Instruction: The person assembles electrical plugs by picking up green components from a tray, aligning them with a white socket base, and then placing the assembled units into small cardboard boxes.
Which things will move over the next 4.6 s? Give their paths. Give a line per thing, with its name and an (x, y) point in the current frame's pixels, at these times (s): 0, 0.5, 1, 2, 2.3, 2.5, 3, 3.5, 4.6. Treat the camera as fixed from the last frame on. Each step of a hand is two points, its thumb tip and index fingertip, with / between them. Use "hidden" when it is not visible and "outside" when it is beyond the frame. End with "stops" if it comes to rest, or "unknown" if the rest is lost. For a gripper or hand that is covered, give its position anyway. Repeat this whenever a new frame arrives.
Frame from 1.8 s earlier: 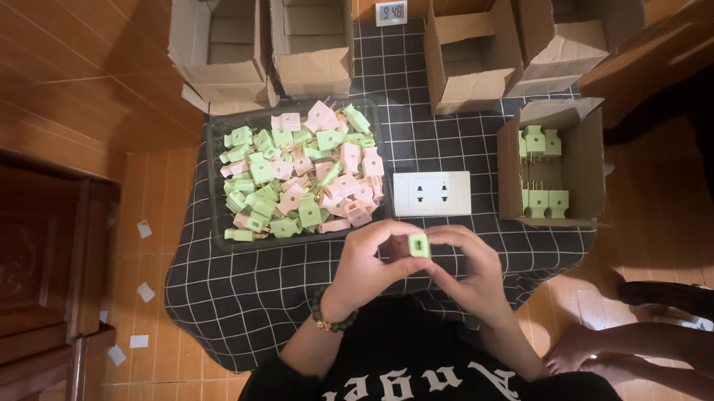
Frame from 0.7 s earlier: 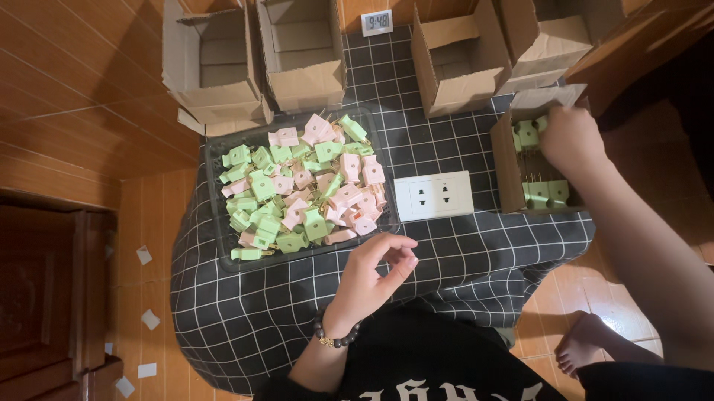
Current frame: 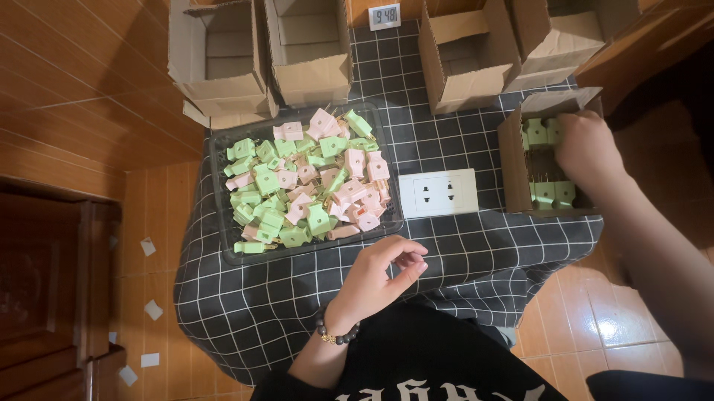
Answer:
green plug: (332, 146) (332, 146) (332, 146) (332, 146) (325, 134) (405, 149) (478, 142) (467, 130) (458, 127)
left hand: (424, 266)/(425, 256) (421, 272)/(422, 261) (355, 248)/(354, 235) (326, 159)/(328, 144) (315, 154)/(310, 140) (378, 174)/(374, 154) (435, 168)/(429, 132) (429, 147)/(427, 113) (420, 151)/(416, 117)
right hand: (575, 149)/(560, 131) (558, 149)/(546, 136) (545, 152)/(538, 147) (512, 168)/(517, 149) (515, 149)/(519, 132) (475, 186)/(486, 113) (487, 162)/(495, 119) (479, 151)/(490, 108) (472, 143)/(480, 107)

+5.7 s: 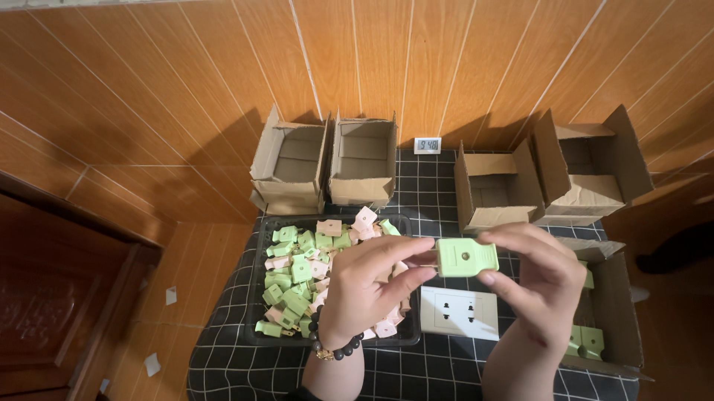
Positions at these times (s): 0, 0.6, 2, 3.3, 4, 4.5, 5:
green plug: (465, 257) (472, 269) (461, 274) (460, 272) (447, 256) (469, 277) (478, 272)
left hand: (432, 269)/(430, 240) (433, 261)/(444, 239) (441, 286)/(439, 247) (442, 293)/(439, 246) (456, 299)/(458, 269) (437, 294)/(432, 268) (453, 291)/(454, 249)
right hand: (478, 271)/(486, 238) (462, 291)/(477, 248) (472, 295)/(490, 254) (474, 298)/(480, 248) (450, 285)/(450, 255) (464, 296)/(481, 256) (466, 294)/(483, 263)

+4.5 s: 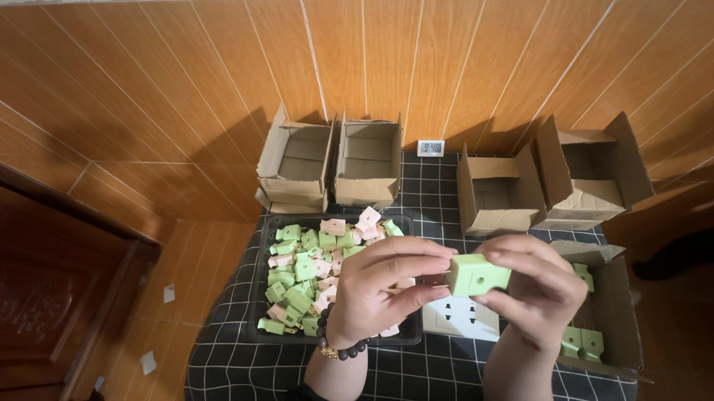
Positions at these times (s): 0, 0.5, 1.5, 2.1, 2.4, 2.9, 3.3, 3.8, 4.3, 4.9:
green plug: (477, 275) (485, 271) (453, 325) (461, 320) (465, 317) (471, 312) hidden hidden hidden (479, 325)
left hand: (447, 291)/(443, 266) (461, 289)/(464, 247) (446, 338)/(453, 319) (462, 318)/(454, 310) (455, 314)/(454, 309) (470, 322)/(468, 301) (479, 323)/(490, 320) (497, 318)/(480, 309) (480, 319)/(477, 303) (489, 337)/(489, 320)
right hand: (472, 295)/(489, 255) (473, 293)/(492, 262) (460, 351)/(470, 328) (460, 339)/(493, 300) (458, 337)/(490, 299) (461, 332)/(488, 298) (461, 332)/(489, 300) (459, 333)/(488, 300) (462, 339)/(486, 302) (464, 338)/(489, 299)

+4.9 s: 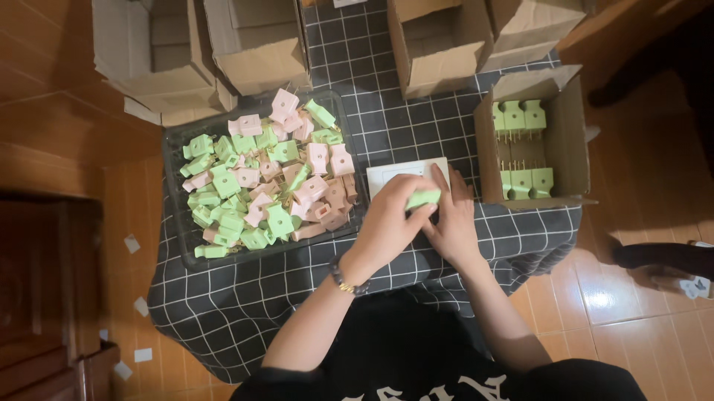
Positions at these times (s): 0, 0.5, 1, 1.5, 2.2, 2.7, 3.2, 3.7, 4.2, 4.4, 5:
green plug: (423, 198) (396, 264) (509, 188) (518, 145) (516, 133) (519, 137) (517, 136) (519, 152) stops
white socket base: (408, 182) (408, 182) (408, 182) (408, 182) (408, 182) (408, 182) (408, 182) (408, 182) (408, 182) (406, 183) (393, 139)
left hand: (433, 208)/(432, 191) (419, 252)/(406, 221) (412, 247)/(408, 225) (423, 263)/(426, 261) (424, 261)/(427, 261) (425, 261)/(429, 261) (426, 261)/(429, 262) (424, 264)/(427, 263) (428, 243)/(429, 234) (414, 203)/(431, 165) (396, 152)/(417, 105)
right hand: (416, 214)/(436, 168) (414, 265)/(419, 235) (524, 185)/(526, 142) (530, 158)/(531, 153) (530, 156)/(529, 150) (534, 154)/(533, 157) (531, 152)/(529, 156) (543, 156)/(525, 146) (561, 204)/(609, 175) (478, 211)/(600, 207) (484, 198)/(600, 204)

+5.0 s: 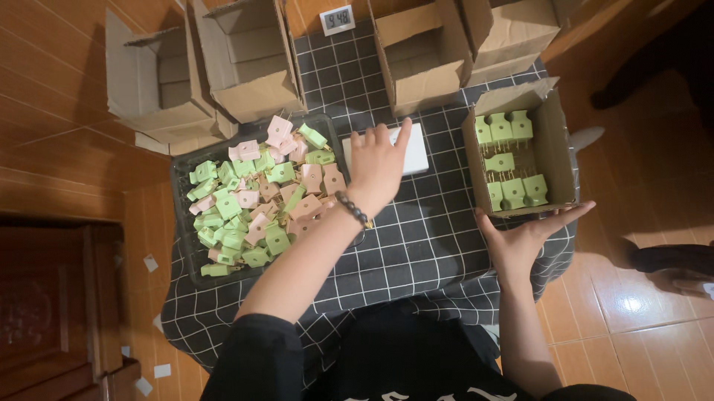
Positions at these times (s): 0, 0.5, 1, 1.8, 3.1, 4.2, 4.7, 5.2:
small cardboard box: (521, 151) (507, 171) (507, 175) (442, 215) (441, 213) stops
left hand: (390, 165)/(407, 119) (437, 153)/(426, 118) (452, 149)/(445, 157) (383, 243)/(378, 264) (395, 220)/(404, 191) (398, 225)/(408, 184) (405, 229)/(413, 216) (432, 253)/(423, 214)
right hand: (478, 205)/(592, 208) (494, 235)/(598, 194) (487, 239)/(600, 180) (489, 261)/(500, 157) (469, 200)/(474, 158) (472, 218)/(514, 161) (467, 220)/(463, 206) (429, 251)/(440, 191)

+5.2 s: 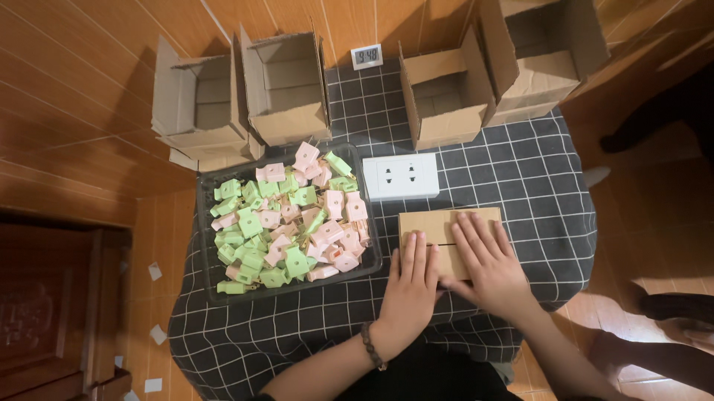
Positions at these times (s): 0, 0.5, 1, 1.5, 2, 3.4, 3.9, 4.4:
small cardboard box: (451, 243) (450, 242) (466, 239) (477, 242) (496, 260) (519, 186) (444, 81) (454, 77)
small cardboard box: (445, 95) (445, 95) (445, 95) (445, 95) (445, 95) (256, 128) (163, 236) (124, 281)
left hand: (441, 285)/(435, 246) (428, 284)/(445, 235) (441, 279)/(476, 221) (447, 280)/(480, 232) (453, 310)/(501, 252) (145, 188)/(73, 258) unknown
right hand: (440, 284)/(454, 226) (467, 284)/(455, 234) (474, 282)/(474, 237) (478, 276)/(489, 244) (527, 277)/(525, 269) (516, 225)/(565, 194) (444, 97)/(449, 121) (456, 85)/(468, 110)

